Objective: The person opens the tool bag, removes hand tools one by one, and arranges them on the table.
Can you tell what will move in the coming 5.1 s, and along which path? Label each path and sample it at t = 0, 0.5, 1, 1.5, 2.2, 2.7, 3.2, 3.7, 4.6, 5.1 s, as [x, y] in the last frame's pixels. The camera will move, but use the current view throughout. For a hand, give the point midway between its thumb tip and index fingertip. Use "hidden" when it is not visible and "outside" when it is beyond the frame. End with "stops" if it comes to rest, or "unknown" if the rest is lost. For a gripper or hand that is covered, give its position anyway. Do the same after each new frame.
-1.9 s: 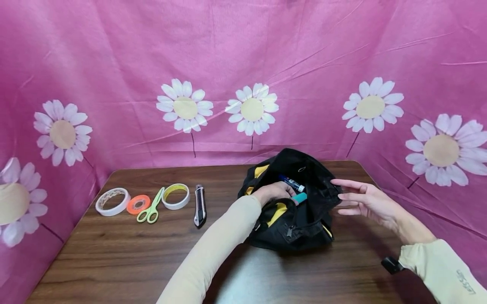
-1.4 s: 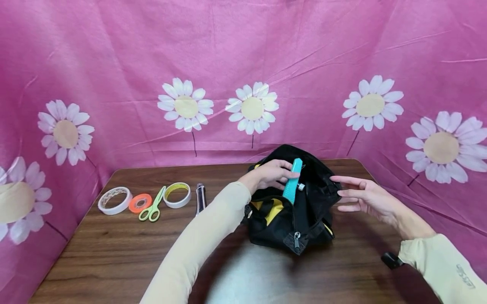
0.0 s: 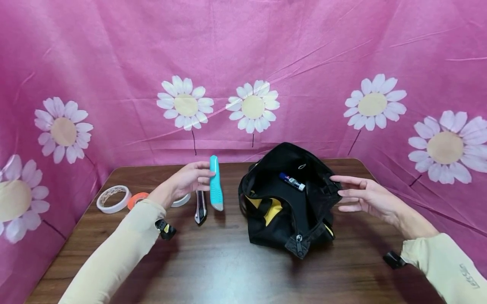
teal utility knife: [216, 183] [212, 199] [211, 203] [211, 206] [211, 209] stops
blue and white glue stick: [292, 182] [292, 182] [292, 182] [292, 182] [292, 182] [292, 182] [292, 182] [292, 182] [292, 182] [302, 185]
left hand: [219, 172] [218, 188] [216, 193] [217, 194] [216, 196] [217, 193] [242, 167] [282, 155] [302, 165] [306, 174]

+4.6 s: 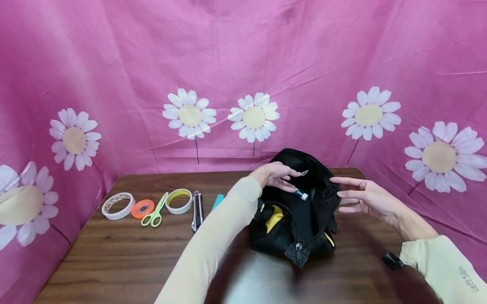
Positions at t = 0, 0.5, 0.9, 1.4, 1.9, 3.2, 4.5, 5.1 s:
blue and white glue stick: [298, 193] [299, 191] [300, 190] [301, 199] [304, 204] [304, 197] [230, 189] [228, 208]
left hand: [301, 172] [305, 181] [306, 185] [300, 193] [304, 198] [311, 186] [243, 181] [236, 199]

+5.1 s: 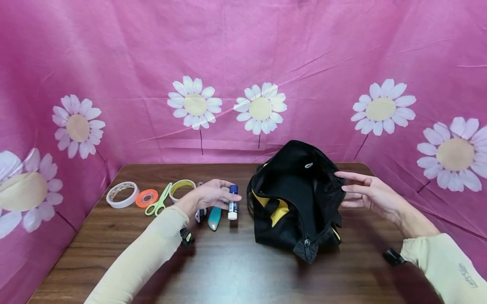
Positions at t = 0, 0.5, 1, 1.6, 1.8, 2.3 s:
left hand: [241, 193] [244, 195] [241, 196] [237, 195] [236, 195] [231, 188]

